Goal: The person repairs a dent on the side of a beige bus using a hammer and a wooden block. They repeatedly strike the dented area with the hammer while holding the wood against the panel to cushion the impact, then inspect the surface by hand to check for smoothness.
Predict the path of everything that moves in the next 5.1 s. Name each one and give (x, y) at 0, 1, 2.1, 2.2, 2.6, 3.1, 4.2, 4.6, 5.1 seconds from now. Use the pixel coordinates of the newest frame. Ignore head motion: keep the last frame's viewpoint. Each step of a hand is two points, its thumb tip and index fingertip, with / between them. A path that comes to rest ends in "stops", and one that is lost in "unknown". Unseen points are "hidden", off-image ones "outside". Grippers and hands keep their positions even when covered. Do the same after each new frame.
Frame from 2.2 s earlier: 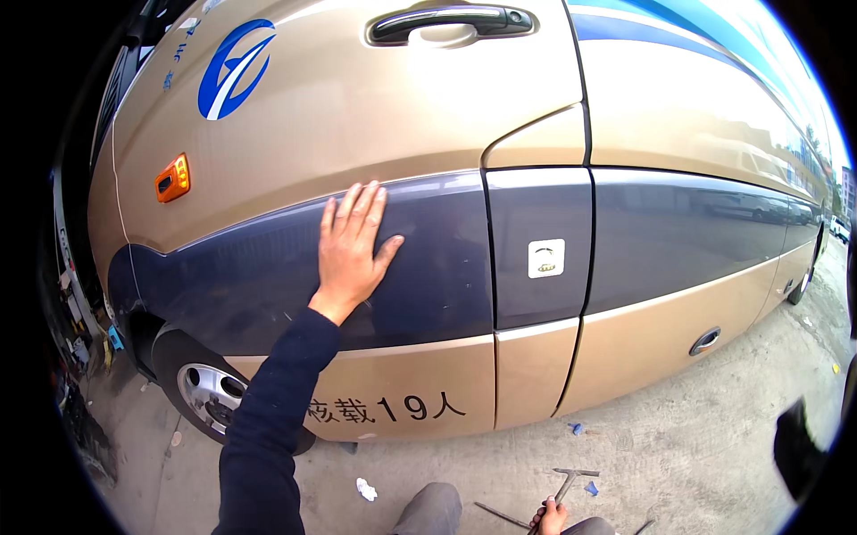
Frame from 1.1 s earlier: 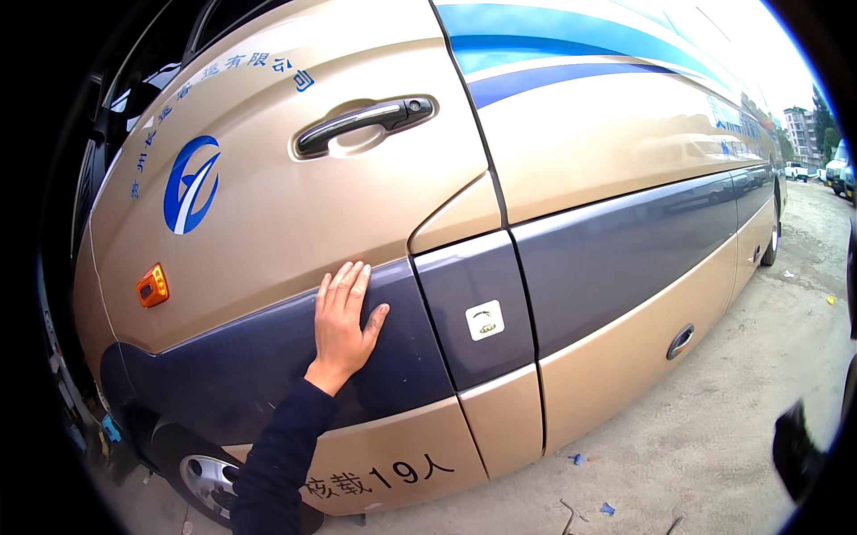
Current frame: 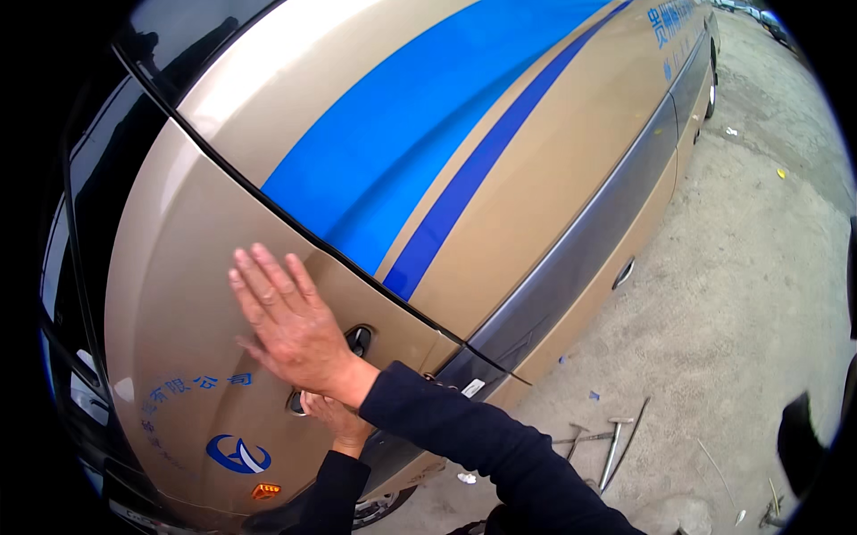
beige bus door with black handle: (288, 425) (288, 425) (277, 396) (284, 398) (296, 421) (286, 423) (286, 399) (283, 392) (305, 373)
left hand: (357, 390)/(324, 376) (381, 434)/(372, 406) (345, 367)/(334, 370) (356, 366)/(347, 373) (375, 408)/(361, 414) (374, 400)/(357, 398) (366, 369)/(350, 375) (364, 365)/(348, 366) (347, 355)/(331, 346)
right hand: (241, 353)/(229, 278) (495, 298)/(520, 284) (598, 534)/outside outside (577, 482)/(578, 485) (587, 496)/(590, 499) (592, 497)/(592, 501) (582, 499)/(584, 504) (571, 519)/(573, 524)

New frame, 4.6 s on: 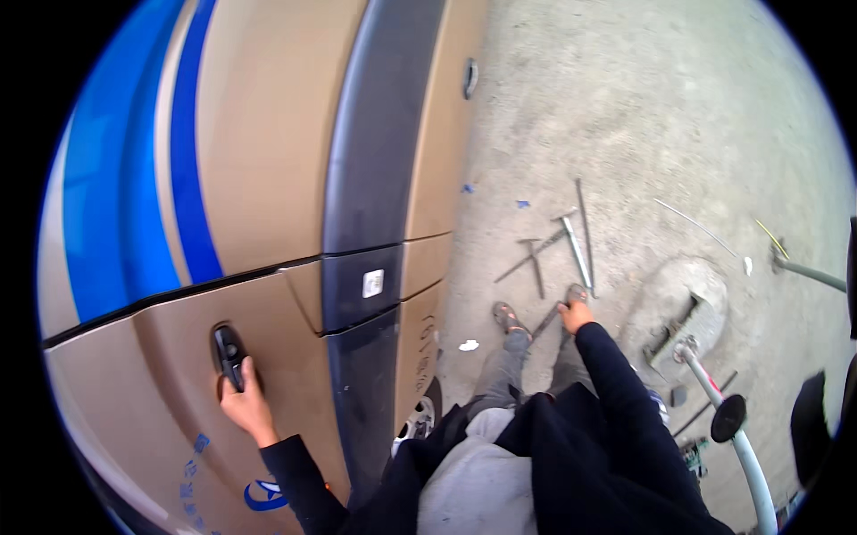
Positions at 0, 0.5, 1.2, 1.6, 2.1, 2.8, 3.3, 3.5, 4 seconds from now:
beige bus door with black handle: (248, 421) (256, 399) hidden hidden hidden hidden hidden hidden hidden
left hand: (244, 359)/(240, 369) (230, 363)/(222, 364) (480, 375)/(471, 375) (510, 382)/(495, 367) (601, 449)/(596, 440) (618, 520)/(622, 513) outside outside outside
right hand: (559, 305)/(565, 307) (561, 331)/(568, 333) (551, 423)/(550, 424) (531, 429)/(532, 428) (559, 511)/(555, 508) (531, 525)/(530, 519) (497, 532)/(494, 526) outside outside

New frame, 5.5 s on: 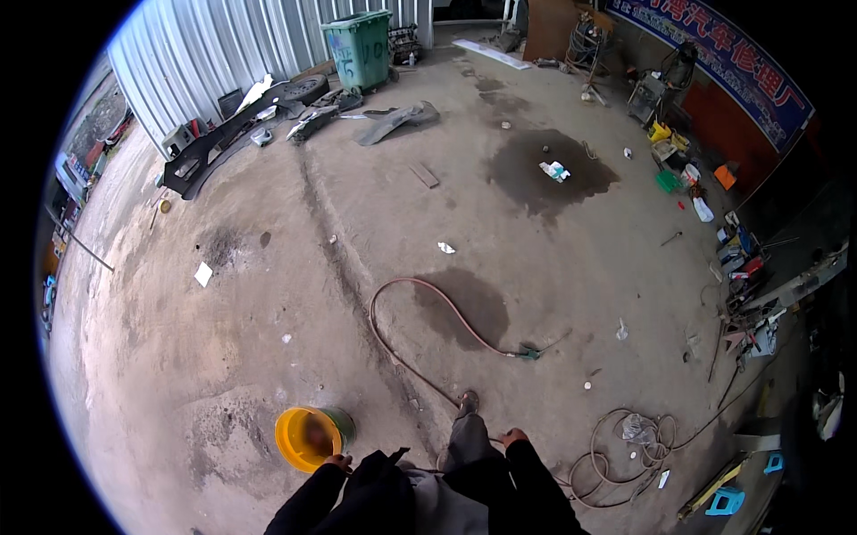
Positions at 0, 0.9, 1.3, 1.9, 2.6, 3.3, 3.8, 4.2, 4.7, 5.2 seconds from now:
wooden block: (424, 175) (424, 175) (424, 175) (382, 143) (305, 120) (169, 213) (129, 299) (100, 364) (126, 463) hidden
left hand: (349, 453)/(348, 458) (338, 259)/(338, 273) (350, 207)/(349, 217) (365, 132)/(363, 138) (296, 106)/(298, 113) (163, 219)/(167, 225) (118, 276)/(121, 294) (97, 346)/(100, 370) (122, 441)/(131, 452) unknown
right hand: (494, 433)/(505, 432) (434, 198)/(448, 193) (426, 195)/(433, 184) (391, 144)/(391, 146) (319, 116)/(318, 124) (181, 184)/(183, 195) (134, 278)/(141, 285) (96, 348)/(101, 361) (113, 461)/(124, 464) unknown

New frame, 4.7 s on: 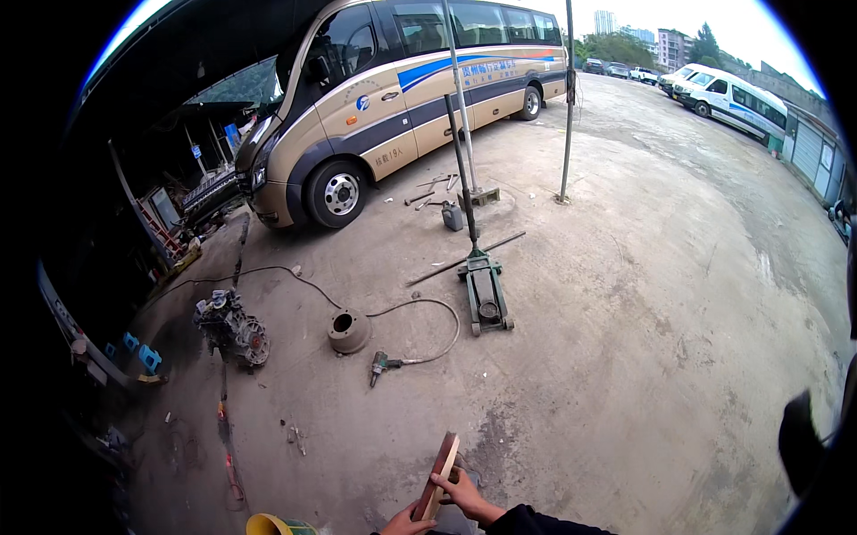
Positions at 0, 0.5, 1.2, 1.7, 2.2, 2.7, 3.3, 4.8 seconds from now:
wooden block: (437, 477) (394, 325) (361, 243) (360, 200) (372, 166) (372, 181) (377, 188) (428, 167)
heavy sledge hammer with dark handle: (418, 198) (418, 198) (418, 198) (418, 198) (418, 198) (418, 198) (413, 204) (436, 160)
left hand: (433, 521)/(430, 503) (387, 338)/(387, 339) (353, 240)/(354, 246) (353, 195)/(355, 202) (366, 162)/(367, 166) (369, 171)/(369, 176) (374, 174)/(373, 178) (395, 101)/(389, 102)
right hand: (434, 474)/(445, 469) (387, 299)/(403, 310) (388, 235)/(394, 245) (412, 218)/(419, 223) (399, 152)/(403, 156) (408, 185)/(412, 186) (414, 202)/(416, 203) (434, 159)/(431, 161)

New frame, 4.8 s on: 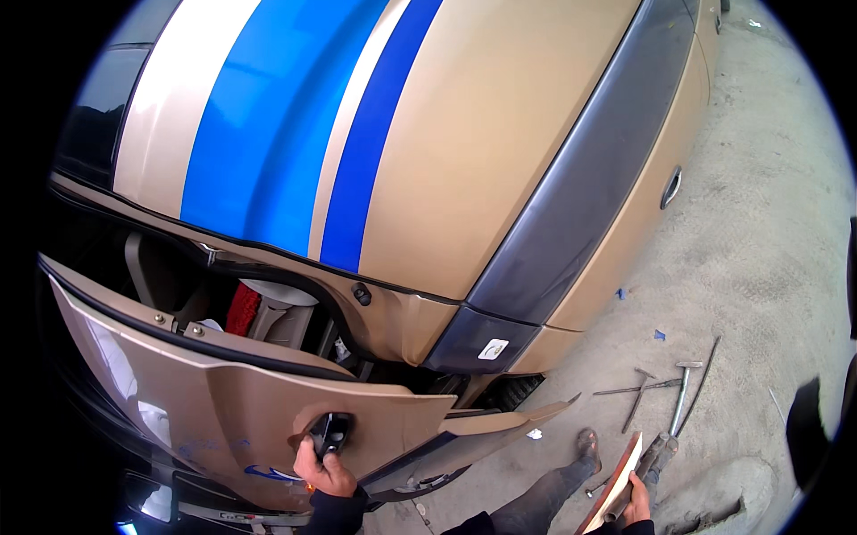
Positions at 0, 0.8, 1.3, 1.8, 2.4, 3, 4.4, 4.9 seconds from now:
beige bus door with black handle: (297, 448) (287, 398) stops
wooden block: (613, 484) (598, 475) (466, 442) (390, 357) (403, 379) (416, 399) (414, 384) (365, 379)
heavy sledge hammer with dark handle: (640, 479) (635, 463) (572, 427) (515, 396) (458, 360) (497, 395) (510, 402) (445, 421)
left hand: (329, 452)/(315, 435) (456, 465)/(440, 435) (432, 486)/(465, 466) (347, 396)/(396, 388) unknown
right hand: (634, 473)/(624, 473) (627, 459)/(618, 455) (542, 456)/(546, 449) (470, 418)/(481, 421) (436, 389)/(445, 386) (453, 405)/(460, 409) (460, 416)/(468, 420) (427, 431)/(436, 423)

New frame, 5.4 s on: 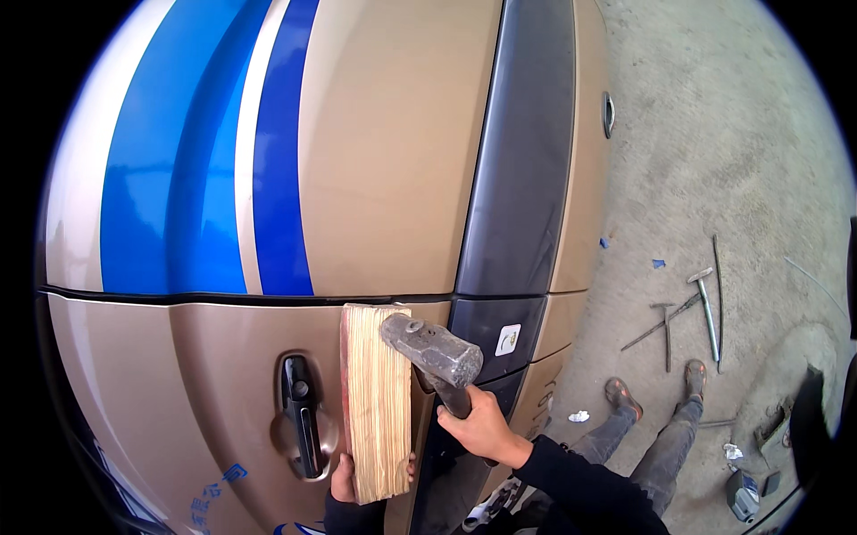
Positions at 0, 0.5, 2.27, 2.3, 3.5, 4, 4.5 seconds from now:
wooden block: (378, 401) (388, 398) (417, 423) (429, 426) (389, 396) (441, 433) (469, 453)
heavy sledge hammer with dark handle: (446, 379) (564, 412) (498, 373) (512, 378) (529, 395) (562, 407) (583, 417)
left hand: (337, 455)/(390, 431) (344, 462)/(396, 433) (372, 479)/(426, 456) (378, 477)/(432, 456) (345, 457)/(401, 432) (396, 479)/(440, 463) (430, 489)/(465, 476)
right hand: (443, 410)/(446, 393) (527, 416)/(538, 413) (471, 415)/(482, 417) (477, 416)/(488, 418) (484, 417)/(498, 414) (536, 443)/(544, 443) (560, 446)/(568, 447)

